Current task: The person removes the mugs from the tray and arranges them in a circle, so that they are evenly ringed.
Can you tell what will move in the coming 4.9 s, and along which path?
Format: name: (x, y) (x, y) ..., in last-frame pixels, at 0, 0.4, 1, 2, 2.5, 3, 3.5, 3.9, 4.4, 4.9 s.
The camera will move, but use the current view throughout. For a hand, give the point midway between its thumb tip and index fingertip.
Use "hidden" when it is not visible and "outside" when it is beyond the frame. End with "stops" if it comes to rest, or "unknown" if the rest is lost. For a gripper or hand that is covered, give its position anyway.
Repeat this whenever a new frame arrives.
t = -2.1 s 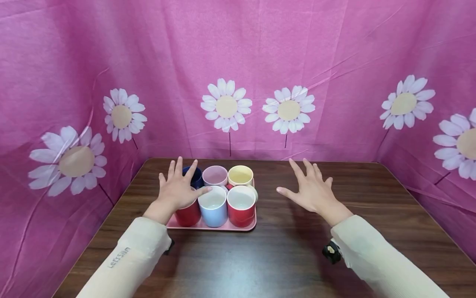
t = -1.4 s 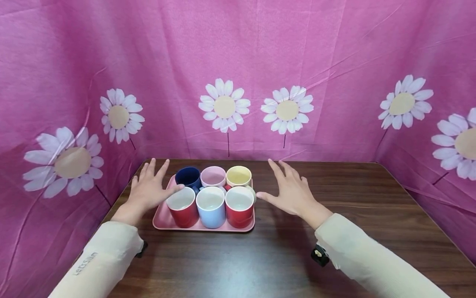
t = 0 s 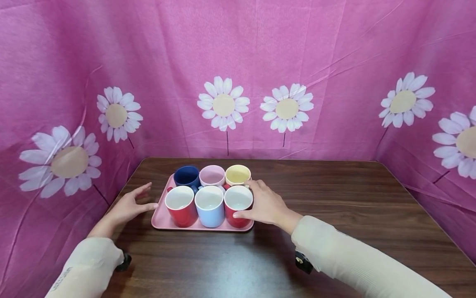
red mug with white interior: (238, 205) (238, 205) (238, 206) (243, 203) (260, 205) (288, 211) (308, 203) (310, 191) (310, 180) (311, 177)
left hand: (156, 195) (157, 205) (158, 211) stops
right hand: (243, 201) (240, 202) (240, 203) (246, 197) (264, 202) (294, 207) (314, 198) (317, 186) (318, 174) (319, 170)

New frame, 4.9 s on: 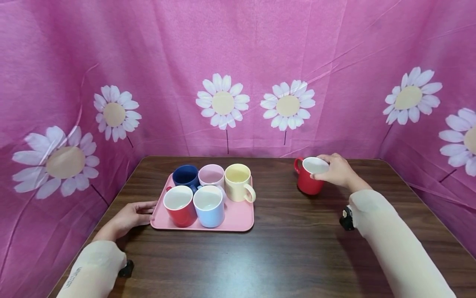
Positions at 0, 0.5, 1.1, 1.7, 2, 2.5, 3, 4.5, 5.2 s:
light blue mug: (209, 206) (209, 206) (209, 206) (209, 206) (209, 206) (209, 206) (209, 206) (210, 206) (222, 209)
right hand: (320, 169) (320, 170) (324, 162) (304, 167) (285, 174) (257, 187) (228, 197) (210, 203) (224, 206)

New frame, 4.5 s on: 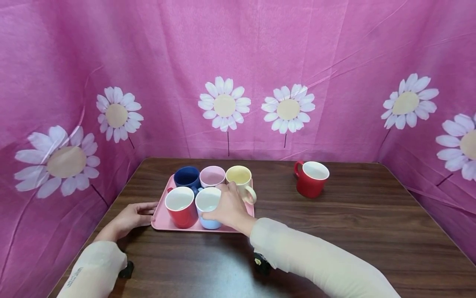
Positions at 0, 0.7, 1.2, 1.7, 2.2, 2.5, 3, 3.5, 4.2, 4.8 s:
light blue mug: (210, 208) (223, 211) (247, 220) (278, 223) (308, 222) (325, 221) (346, 212) (352, 204) (344, 194) (340, 191)
right hand: (211, 204) (225, 207) (250, 214) (282, 218) (315, 217) (333, 215) (355, 208) (363, 198) (357, 189) (351, 186)

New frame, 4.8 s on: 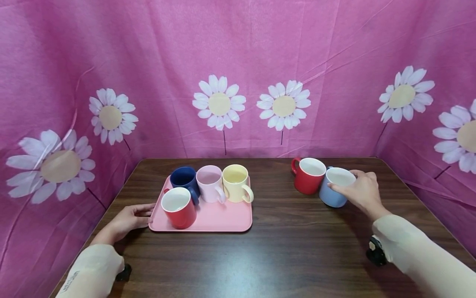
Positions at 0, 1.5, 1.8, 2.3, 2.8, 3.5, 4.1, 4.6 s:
right hand: (348, 181) (317, 161) (291, 164) (246, 176) (215, 191) (182, 204) stops

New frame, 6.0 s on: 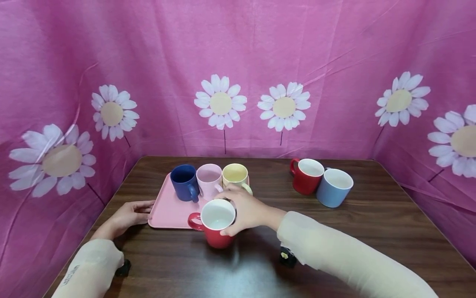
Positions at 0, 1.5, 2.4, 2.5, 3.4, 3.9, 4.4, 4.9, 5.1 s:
red mug with white interior: (219, 223) (286, 199) (283, 185) (284, 184) stops
right hand: (222, 220) (291, 194) (291, 178) (291, 177) (294, 176) (296, 170) (278, 178) (263, 187) (258, 187)

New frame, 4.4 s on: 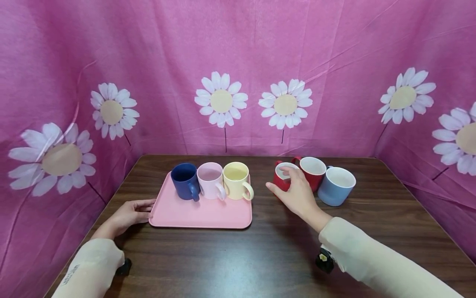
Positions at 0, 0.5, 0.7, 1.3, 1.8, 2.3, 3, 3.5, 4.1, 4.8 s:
pale yellow mug: (236, 180) (236, 180) (236, 180) (236, 180) (236, 180) (238, 180) (255, 193) (279, 204) (316, 212) (342, 214)
right hand: (279, 177) (264, 185) (259, 186) (249, 189) (249, 191) (255, 190) (277, 204) (307, 215) (349, 225) (375, 228)

